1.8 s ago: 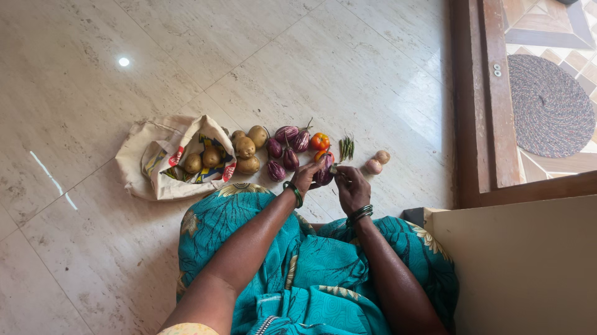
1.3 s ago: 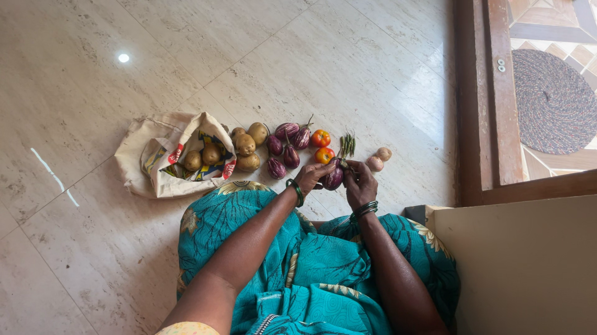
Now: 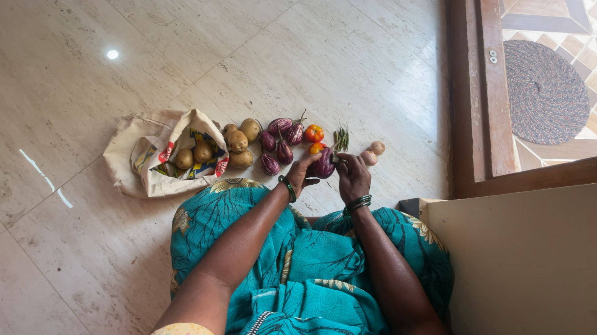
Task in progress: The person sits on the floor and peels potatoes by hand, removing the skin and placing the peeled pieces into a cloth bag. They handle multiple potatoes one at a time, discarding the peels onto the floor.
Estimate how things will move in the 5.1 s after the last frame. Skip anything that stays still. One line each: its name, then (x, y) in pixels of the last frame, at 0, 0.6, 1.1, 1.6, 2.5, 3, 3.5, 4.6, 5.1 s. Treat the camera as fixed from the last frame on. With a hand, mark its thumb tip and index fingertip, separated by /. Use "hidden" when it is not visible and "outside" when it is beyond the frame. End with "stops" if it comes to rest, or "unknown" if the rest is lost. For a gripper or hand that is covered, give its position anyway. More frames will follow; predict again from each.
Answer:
purple striped eggplant: (322, 165) (312, 161) (308, 162) (322, 177) (310, 170) (318, 178) (308, 163) (277, 146) (268, 147)
small dark green cloth: (336, 161) (324, 163) (318, 168) (334, 163) (322, 168) (329, 165) (327, 176) (337, 174) (337, 172)
left hand: (318, 155)/(323, 155) (307, 151)/(316, 154) (304, 149)/(313, 149) (327, 161)/(333, 159) (312, 151)/(317, 152) (321, 161)/(328, 162) (319, 155)/(313, 151) (280, 142)/(266, 130) (177, 173)/(169, 147)
right hand: (341, 163)/(339, 156) (330, 168)/(324, 161) (325, 173)/(321, 167) (340, 165)/(339, 157) (327, 171)/(326, 165) (334, 169)/(333, 163) (328, 174)/(328, 169) (339, 171)/(340, 166) (339, 169)/(341, 162)

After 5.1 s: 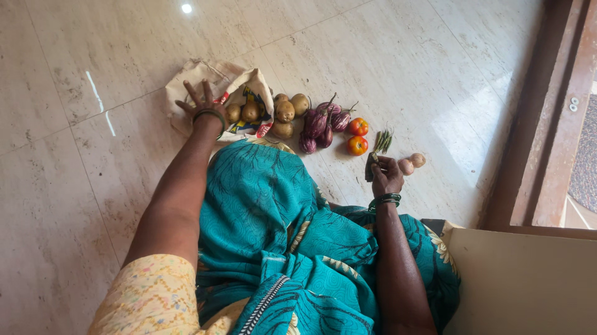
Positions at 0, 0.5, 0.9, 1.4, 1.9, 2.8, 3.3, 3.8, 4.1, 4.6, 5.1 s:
small dark green cloth: (370, 167) (370, 167) (369, 167) (368, 167) (370, 167) (368, 172) (370, 169) (365, 171) (362, 171) (372, 159) (360, 144)
cream cloth bag: (219, 100) (219, 88) (218, 99) (214, 97) (213, 92) (201, 114) (212, 101) (202, 104) stops
round pinkish-brown onion: hidden hidden hidden hidden hidden hidden (203, 107) (222, 116) (314, 140) (356, 162) (354, 151)
left hand: (223, 122)/(223, 97) (204, 86)/(212, 70) (197, 105)/(164, 71) (219, 120)/(218, 111) (207, 66)/(204, 60) (183, 121)/(178, 119) (206, 113)/(208, 108) (225, 107)/(230, 106) (317, 132)/(326, 131) (358, 158)/(362, 151) (360, 156)/(360, 146)
right hand: (374, 165)/(377, 159) (374, 165)/(376, 159) (372, 165)/(375, 159) (372, 164)/(375, 159) (374, 165)/(377, 160) (372, 170)/(373, 165) (375, 167)/(376, 161) (369, 169)/(372, 163) (368, 168)/(370, 162) (378, 156)/(382, 148) (366, 161)/(362, 142)

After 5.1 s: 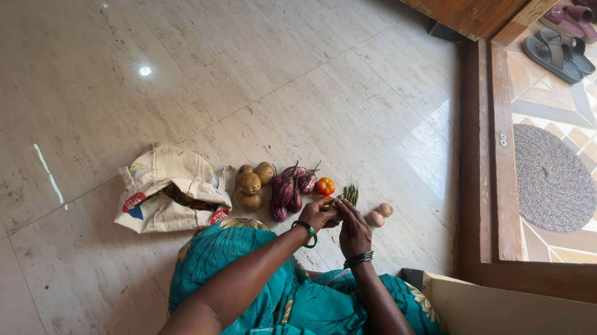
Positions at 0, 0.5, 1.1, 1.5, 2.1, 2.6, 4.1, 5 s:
small dark green cloth: (339, 202) (338, 205) (342, 209) (344, 209) (342, 213) stops

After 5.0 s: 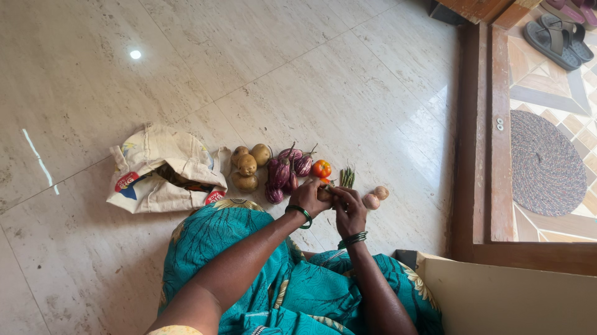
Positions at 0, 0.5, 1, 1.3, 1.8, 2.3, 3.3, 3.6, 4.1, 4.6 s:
left hand: (334, 201)/(323, 186) (331, 183)/(324, 184) (331, 181)/(326, 183) (331, 181)/(328, 183) (336, 187)/(332, 189) (335, 186)/(332, 189) (329, 178)/(325, 180) (330, 179)/(329, 181) (332, 183)/(329, 183) (336, 191)/(331, 189)
right hand: (337, 197)/(334, 188) (339, 197)/(338, 186) (343, 196)/(338, 184) (345, 196)/(341, 184) (348, 195)/(344, 184) (349, 195)/(346, 183) (339, 197)/(338, 187) stops

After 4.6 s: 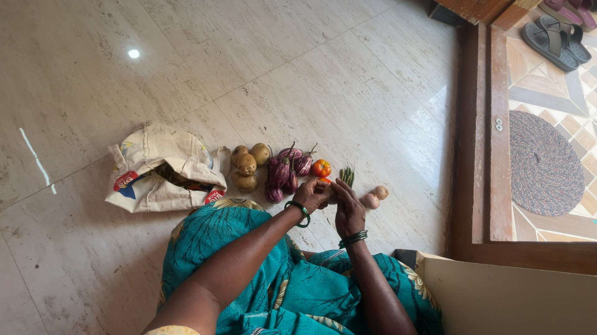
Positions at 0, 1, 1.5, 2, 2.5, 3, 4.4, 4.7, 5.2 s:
left hand: (335, 191)/(330, 189) (336, 193)/(330, 182) (328, 182)/(326, 184) (327, 181)/(324, 183) (329, 182)/(327, 184) (324, 178)/(325, 178) (326, 181)/(324, 180) (331, 190)/(332, 190) (329, 184)/(328, 186)

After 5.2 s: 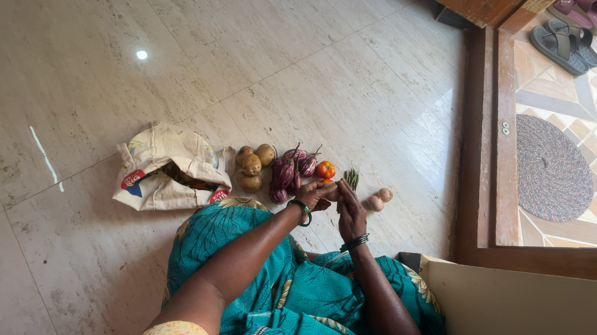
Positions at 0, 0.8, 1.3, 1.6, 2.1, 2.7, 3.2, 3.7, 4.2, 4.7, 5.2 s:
small dark green cloth: hidden hidden hidden hidden hidden (333, 178) (335, 182) (336, 189) (342, 193) (343, 192) (337, 197)
right hand: (342, 198)/(341, 181) (341, 193)/(338, 181) (331, 198)/(337, 177) (337, 195)/(337, 179) (335, 196)/(339, 177) (330, 198)/(336, 178) (337, 197)/(338, 181) (338, 199)/(337, 190) (344, 196)/(345, 188) (348, 195)/(347, 187) (341, 196)/(341, 186)

